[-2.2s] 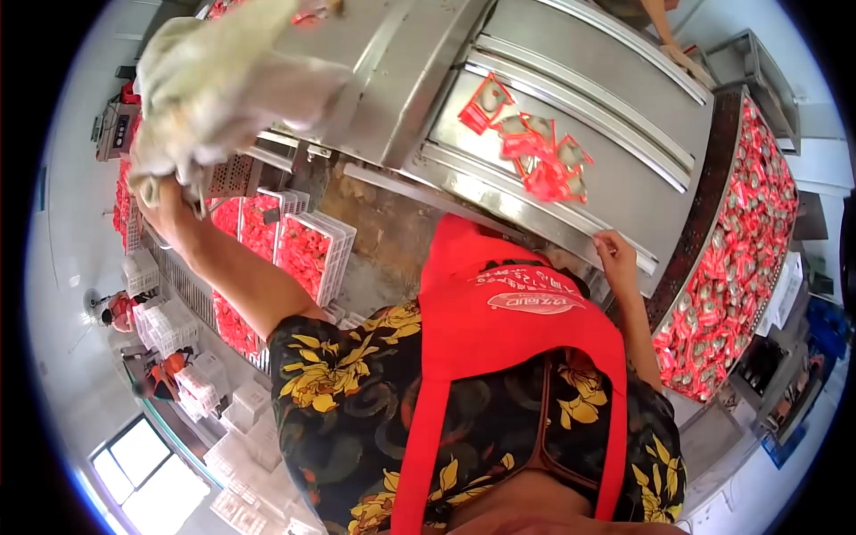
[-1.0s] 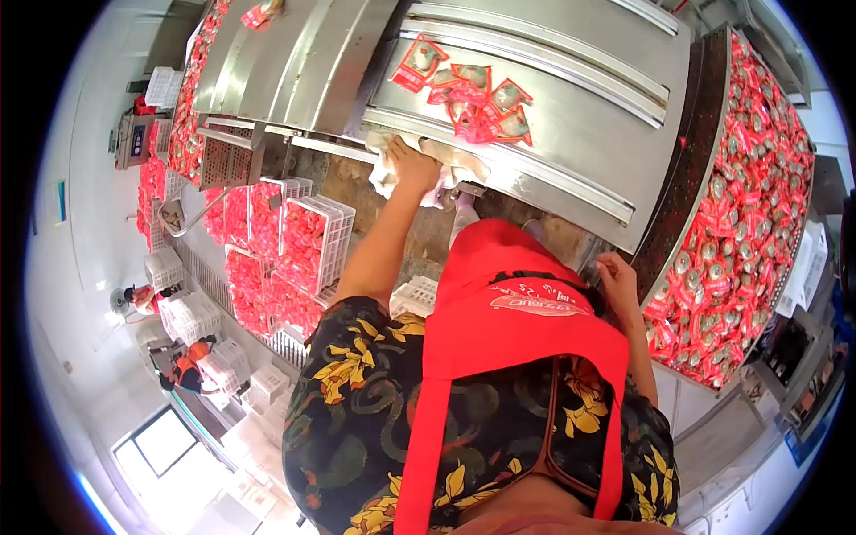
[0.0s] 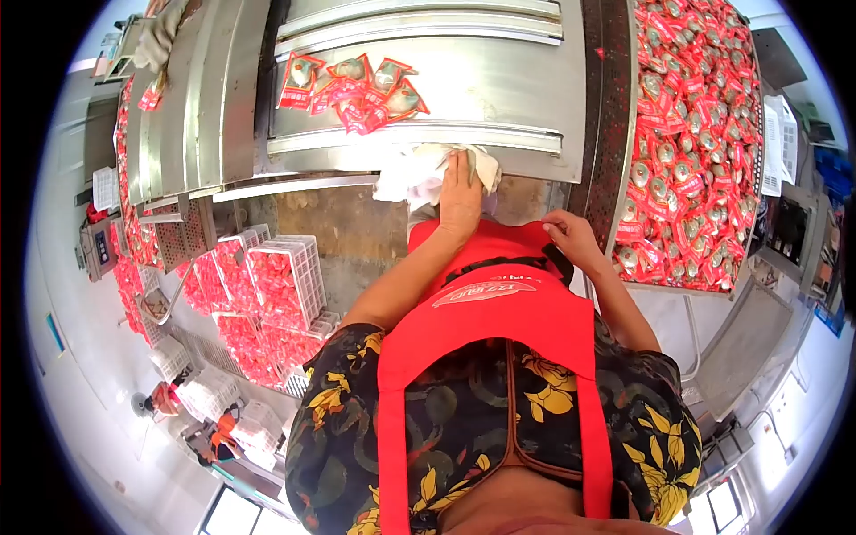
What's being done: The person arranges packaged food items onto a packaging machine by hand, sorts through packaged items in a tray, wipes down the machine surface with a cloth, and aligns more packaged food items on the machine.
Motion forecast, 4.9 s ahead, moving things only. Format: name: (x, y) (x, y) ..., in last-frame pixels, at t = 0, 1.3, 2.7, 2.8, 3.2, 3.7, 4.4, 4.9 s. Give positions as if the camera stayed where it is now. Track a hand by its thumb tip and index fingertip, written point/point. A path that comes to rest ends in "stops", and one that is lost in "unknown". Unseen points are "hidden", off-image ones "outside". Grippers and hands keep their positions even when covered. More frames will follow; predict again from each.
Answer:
large off-white wiping cloth: (432, 174) (509, 173) (382, 169) (389, 169) (430, 170) (546, 174) (386, 169) (124, 166)
left hand: (474, 189)/(470, 170) (500, 184)/(516, 166) (340, 161)/(336, 160) (350, 161)/(342, 161) (460, 178)/(457, 162) (561, 202)/(578, 175) (285, 161)/(299, 149) unknown
right hand: (546, 228)/(545, 222) (563, 250)/(564, 244) (505, 260)/(507, 253) (506, 269)/(509, 262) (544, 274)/(546, 267) (603, 297)/(606, 291) (588, 256)/(589, 248) (491, 239)/(494, 231)

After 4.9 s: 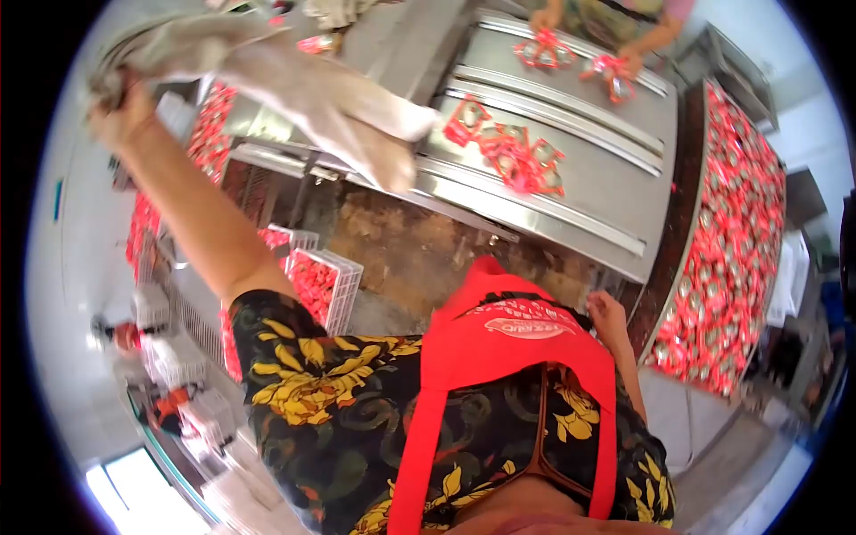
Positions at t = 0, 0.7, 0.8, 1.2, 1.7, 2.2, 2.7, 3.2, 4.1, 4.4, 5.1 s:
large off-white wiping cloth: (288, 83) (342, 106) stops
red packaged egg pouch: (543, 154) (543, 156) (541, 158) (586, 170) (617, 203) (611, 203) (611, 206) (615, 213) (631, 225) stops
red packaged egg pouch: (546, 181) (546, 181) (546, 181) (546, 181) (546, 181) (546, 181) (546, 181) (546, 181) (546, 181) (548, 179) (573, 197)
left hand: (97, 97)/(99, 78) (442, 199)/(444, 189) (446, 216)/(448, 206) (549, 190)/(550, 193) (610, 198)/(607, 199) (606, 197)/(603, 198) (610, 197)/(608, 199) (612, 210)/(608, 212) (619, 214)/(614, 209) (553, 187)/(543, 166) (569, 191)/(564, 189)
right hand: (589, 305)/(592, 299) (553, 163)/(552, 171) (546, 161)/(550, 170) (597, 165)/(597, 166) (632, 214)/(635, 211) (626, 222)/(630, 215) (628, 228)/(629, 219) (638, 231)/(640, 223) (647, 250)/(649, 246) (616, 216)/(612, 217) (588, 202)/(587, 199)

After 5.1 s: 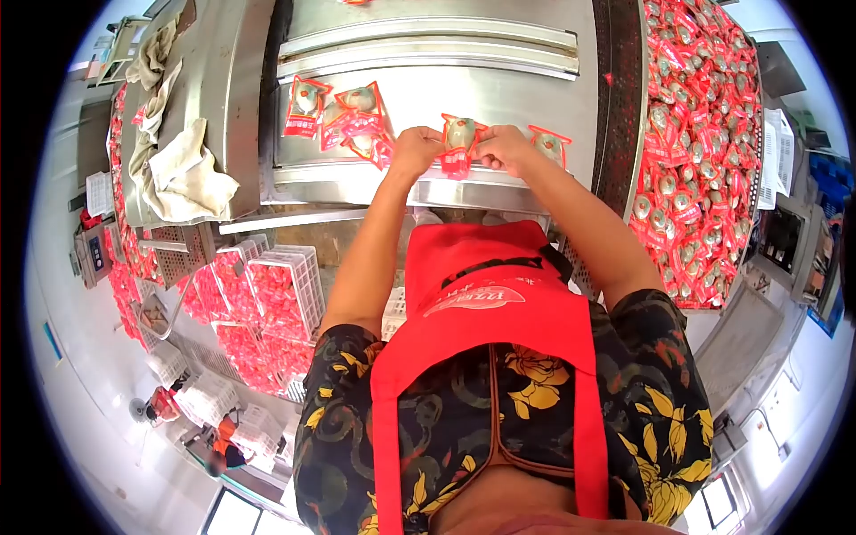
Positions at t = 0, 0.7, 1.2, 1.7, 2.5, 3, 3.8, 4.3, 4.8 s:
red packaged egg pouch: (459, 143) (478, 124) (478, 126) (476, 135) (486, 151) (493, 143) stops
red packaged egg pouch: (369, 144) (369, 144) (369, 144) (369, 144) (369, 144) (368, 144) (428, 137) stops
left hand: (446, 143)/(441, 141) (449, 132)/(456, 115) (450, 135)/(455, 119) (449, 143)/(452, 127) (430, 148)/(423, 140) (359, 153)/(339, 149) (400, 150)/(401, 137) stops
right hand: (474, 150)/(475, 143) (498, 142)/(504, 129) (494, 155)/(499, 142) (497, 156)/(499, 147) (495, 180)/(498, 176) (388, 129)/(387, 124) (451, 149)/(454, 135) (454, 153)/(460, 128) (453, 154)/(459, 128)

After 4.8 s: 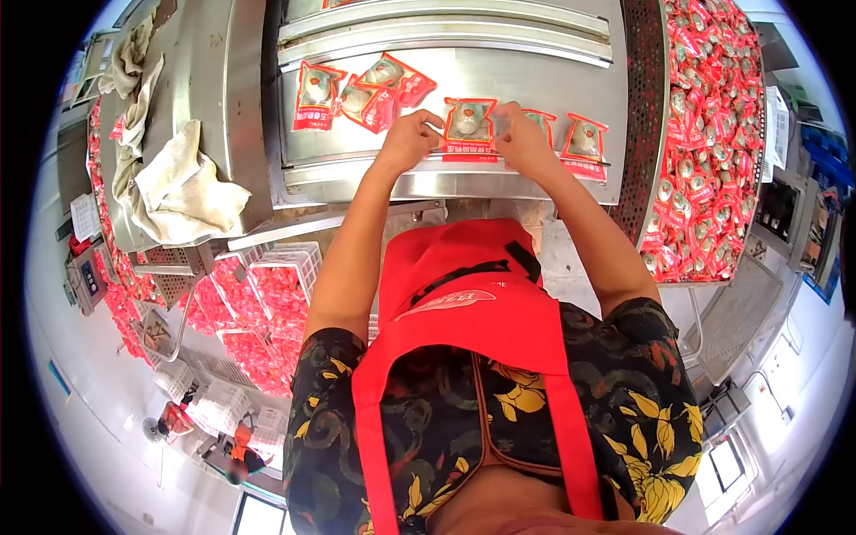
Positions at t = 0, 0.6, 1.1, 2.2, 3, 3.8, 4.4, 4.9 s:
red packaged egg pouch: (397, 79) (397, 79) (384, 105) (403, 122) (420, 129) stops
red packaged egg pouch: (366, 104) (351, 101) (335, 94) (335, 94) (341, 101) (349, 131) (351, 129) (344, 128)
left hand: (440, 143)/(441, 128) (405, 130)/(379, 102) (374, 106)/(379, 113) (381, 137)/(380, 112) (337, 115)/(330, 110) (331, 151)/(339, 132) (332, 148)/(338, 132) (337, 134)/(337, 132)
right hand: (495, 145)/(499, 117) (474, 148)/(475, 146) (414, 110)/(413, 106) (433, 130)/(433, 125) (397, 122)/(404, 111) (381, 137)/(381, 115) (383, 140)/(383, 116) (366, 150)/(372, 124)

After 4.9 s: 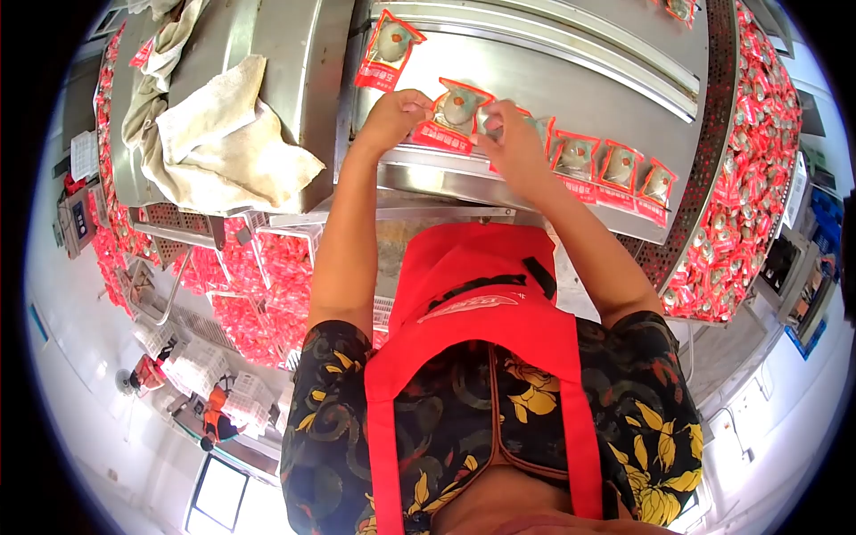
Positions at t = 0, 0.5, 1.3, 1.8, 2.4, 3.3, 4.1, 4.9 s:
red packaged egg pouch: (455, 115) (453, 115) (448, 135) (448, 135) (448, 135) (448, 135) (461, 139) (464, 141)
red packaged egg pouch: (388, 51) (388, 51) (393, 61) (402, 97) (402, 98) (389, 113) (396, 133) (396, 133)
left hand: (432, 117)/(431, 115) (427, 133)/(431, 117) (386, 81)/(372, 62) (382, 101)/(388, 99) (366, 110)/(365, 84) (355, 207)/(352, 188) (453, 180)/(460, 171) (575, 216)/(587, 207)
right hand: (471, 146)/(483, 119) (478, 141)/(485, 111) (463, 164)/(465, 157) (425, 104)/(433, 81) (425, 113)/(426, 83) (393, 163)/(383, 153) (533, 249)/(530, 241) (631, 290)/(631, 282)

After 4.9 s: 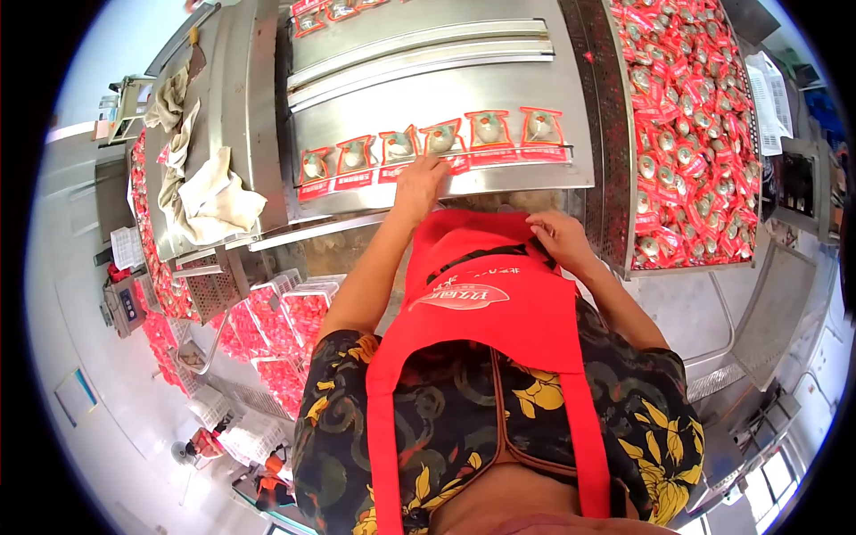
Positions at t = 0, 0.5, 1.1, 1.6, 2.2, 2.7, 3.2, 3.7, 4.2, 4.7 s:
steel vacuum sealer lid with handle: (214, 131) (214, 131) (214, 131) (205, 153) (193, 158) (173, 146) (162, 161) (255, 138) (255, 145) (172, 216)
left hand: (441, 180)/(445, 169) (509, 166)/(511, 162) (304, 259)/(297, 246) (194, 274)/(187, 264) (187, 277)/(184, 272) (156, 290)/(157, 303) (191, 306)/(187, 304) (284, 288)/(286, 281) (205, 308)/(200, 303) (201, 321)/(198, 317)
right hand: (536, 230)/(533, 221) (579, 238)/(577, 230) (549, 173)/(546, 168) (482, 221)/(483, 216) (434, 227)/(432, 222) (276, 274)/(253, 259) (195, 362)/(175, 340) (318, 295)/(317, 275) (302, 284)/(298, 265) (189, 243)/(189, 220)

